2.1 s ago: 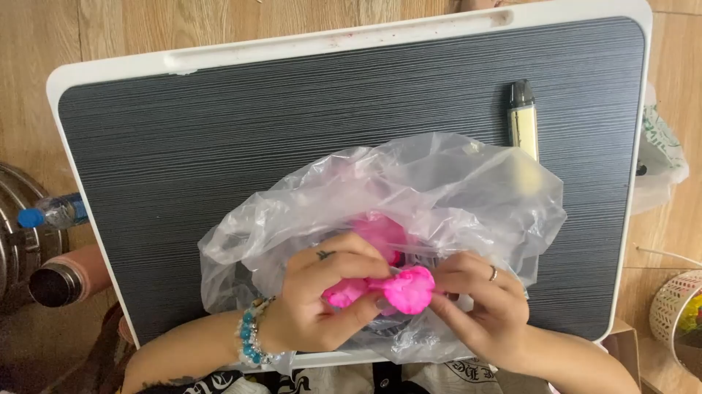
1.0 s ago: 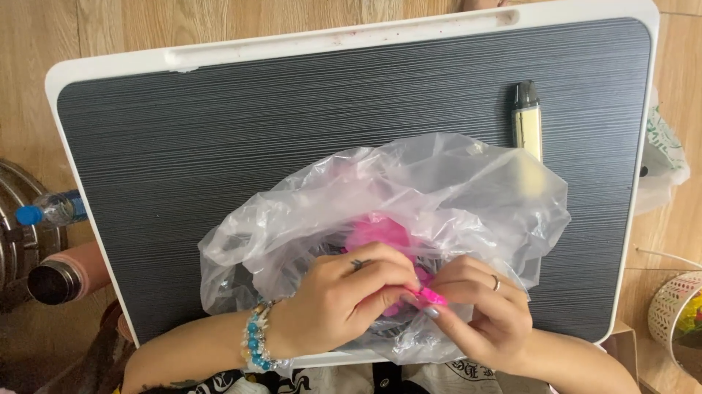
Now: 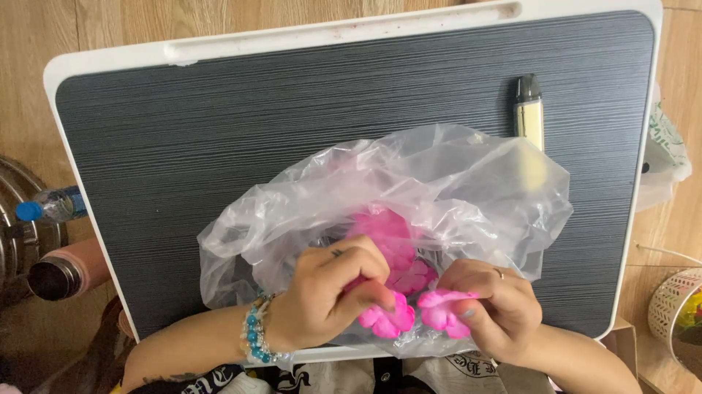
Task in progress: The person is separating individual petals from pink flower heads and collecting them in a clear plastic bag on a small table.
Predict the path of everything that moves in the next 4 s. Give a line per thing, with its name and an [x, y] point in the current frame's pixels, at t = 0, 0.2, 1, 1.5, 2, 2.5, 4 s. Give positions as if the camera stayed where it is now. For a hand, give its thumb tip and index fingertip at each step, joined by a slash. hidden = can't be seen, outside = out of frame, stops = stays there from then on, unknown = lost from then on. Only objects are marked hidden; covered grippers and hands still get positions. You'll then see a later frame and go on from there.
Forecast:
stack of pink flower petals: [385, 313] [379, 309] [384, 321] [389, 315] [396, 293] [406, 313] [369, 277]
pink flower petal layer: [443, 311] [438, 294] [413, 263] hidden hidden hidden hidden
left hand: [393, 301]/[379, 293] [379, 287]/[374, 287] [390, 295]/[384, 299] [404, 313]/[374, 293] [423, 309]/[431, 271] [412, 299]/[411, 298] [397, 273]/[400, 260]
right hand: [464, 303]/[450, 301] [451, 293]/[446, 286] [414, 295]/[414, 272] [421, 327]/[410, 306] [418, 312]/[427, 309] [415, 324]/[415, 308] [453, 285]/[448, 281]

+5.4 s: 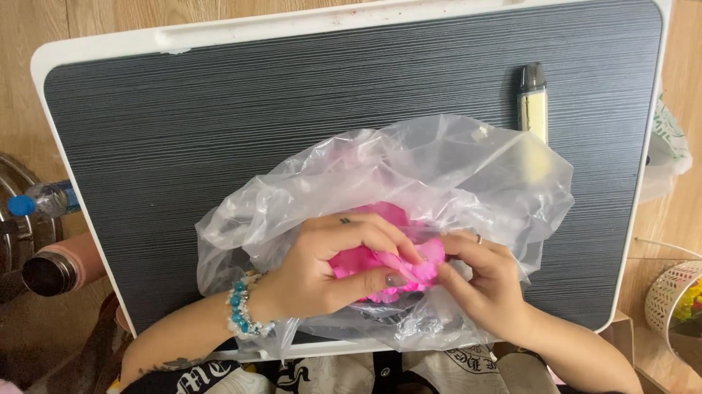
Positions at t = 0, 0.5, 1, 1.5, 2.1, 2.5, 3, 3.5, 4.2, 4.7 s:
clear plastic bag: [386, 223] [393, 221] [403, 200] [403, 191] [403, 196] [401, 202] stops
stack of pink flower petals: [375, 274] [367, 266] [378, 272] [390, 249] [384, 252] [392, 261] [410, 261] [380, 268] [392, 274] [377, 258]
left hand: [400, 279]/[405, 268] [380, 256]/[377, 257] [373, 269]/[359, 298] [395, 253]/[384, 256] [394, 255]/[414, 223] [417, 274]/[382, 266] [413, 269]/[404, 260] [417, 293]/[387, 282] [415, 306]/[407, 303] [404, 259]/[390, 260]
right hand: [430, 263]/[423, 250] [429, 266]/[418, 233] [460, 235]/[457, 229] [471, 241]/[464, 227] [450, 241]/[446, 236] [417, 284]/[412, 260] [447, 257]/[448, 255] [418, 291]/[408, 241] [432, 289]/[422, 281] [444, 254]/[443, 233]

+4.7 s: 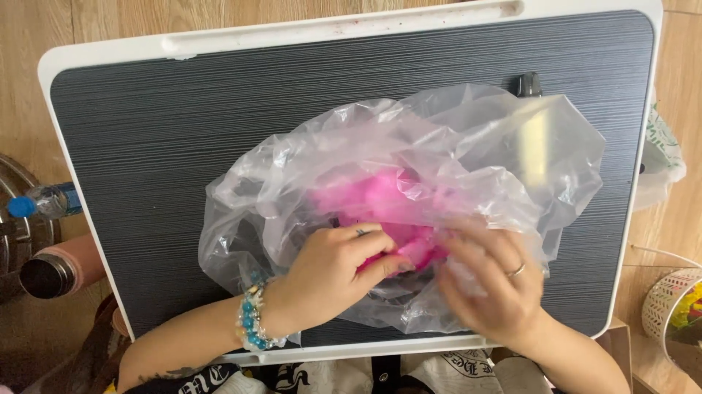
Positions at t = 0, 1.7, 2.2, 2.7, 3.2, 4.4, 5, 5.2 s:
stack of pink flower petals: [378, 260] [380, 267] [387, 259] [386, 267] [398, 284] [397, 272] [387, 270] [382, 275]
left hand: [405, 262]/[391, 263] [396, 279]/[418, 272] [395, 273]/[420, 248] [405, 276]/[411, 271] [415, 302]/[379, 297] [412, 285]/[389, 276] [407, 271]/[390, 266] [407, 276]/[395, 270]

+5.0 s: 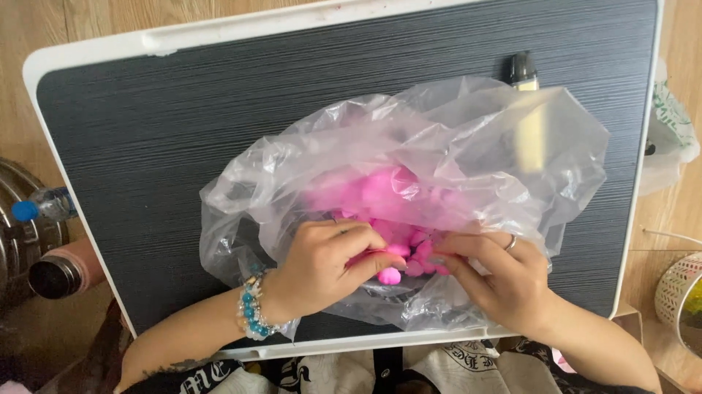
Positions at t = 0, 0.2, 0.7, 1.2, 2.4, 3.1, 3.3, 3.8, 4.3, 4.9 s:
stack of pink flower petals: [384, 266] [379, 271] [381, 257] [390, 257] [374, 245] [392, 279] [387, 274] [391, 262] [396, 282] [399, 303]
pink flower petal layer: hidden hidden [443, 279] [434, 254] hidden hidden hidden hidden hidden hidden
left hand: [404, 267]/[387, 262] [404, 272]/[392, 266] [399, 262]/[395, 257] [383, 246]/[403, 241] [380, 252]/[387, 226] [413, 287]/[376, 278] [408, 307]/[393, 279] [396, 278]/[416, 239] [406, 284]/[391, 280] [421, 331]/[366, 295]
right hand: [440, 254]/[438, 246] [441, 249]/[433, 238] [439, 270]/[447, 258] [448, 243]/[442, 236] [438, 277]/[429, 268] [412, 300]/[421, 259] [421, 289]/[415, 274] [435, 258]/[430, 251] [429, 299]/[425, 281] [417, 314]/[413, 294]

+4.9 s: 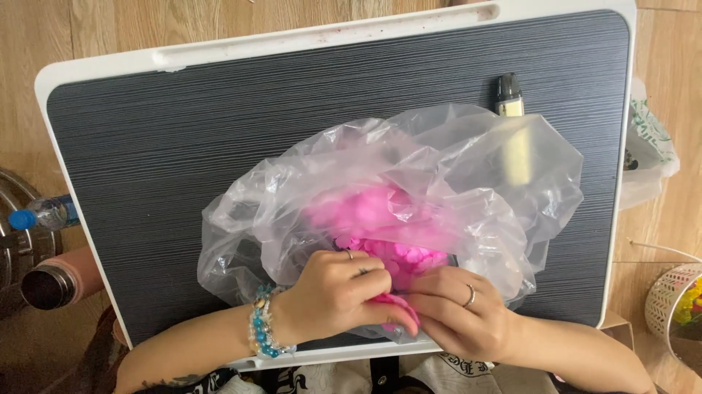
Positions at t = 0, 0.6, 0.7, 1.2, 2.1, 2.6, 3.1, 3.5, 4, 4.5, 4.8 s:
stack of pink flower petals: [395, 306] [379, 260] [386, 264] [384, 275] [362, 286] [388, 268] [402, 304] [412, 311] [401, 299] [401, 286] [403, 288]
left hand: [416, 333]/[363, 299] [396, 275]/[414, 248] [386, 271]/[414, 249] [384, 275]/[385, 270] [382, 304]/[373, 295] [403, 300]/[432, 259] [403, 320]/[417, 263] [406, 305]/[415, 294] [404, 297]/[416, 291] [406, 306]/[414, 277] [399, 291]/[429, 268]
right hand: [412, 317]/[408, 298] [449, 270]/[446, 247] [450, 268]/[447, 241] [438, 292]/[416, 281] [435, 301]/[416, 291] [419, 298]/[422, 287] [427, 312]/[422, 300] [443, 326]/[438, 319] [424, 317]/[418, 316] [443, 331]/[423, 315] [429, 328]/[436, 320]

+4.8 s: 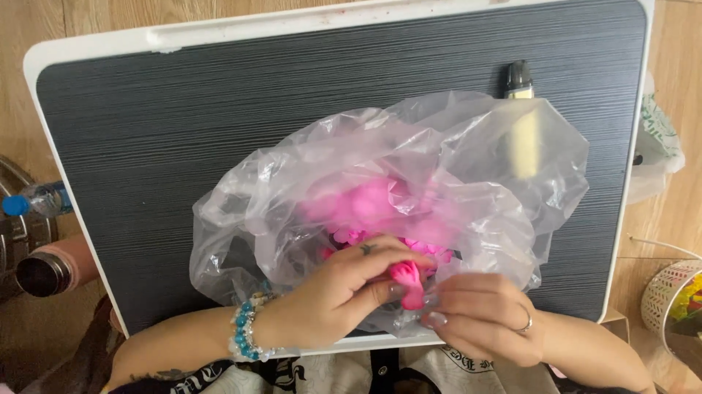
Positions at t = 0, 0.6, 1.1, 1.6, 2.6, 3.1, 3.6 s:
stack of pink flower petals: [407, 282] [411, 307] [422, 333] [427, 326] [400, 284] [397, 283] [392, 264]
left hand: [403, 286]/[433, 263] [411, 320]/[423, 296] [412, 362]/[436, 307] [424, 358]/[452, 305] [400, 282]/[409, 272] [409, 291]/[372, 284] [394, 260]/[399, 256]
right hand: [431, 323]/[440, 315] [408, 321]/[423, 284] [447, 330]/[425, 309] [443, 354]/[420, 308] [428, 309]/[435, 285] [435, 314]/[435, 289] outside/[393, 388]

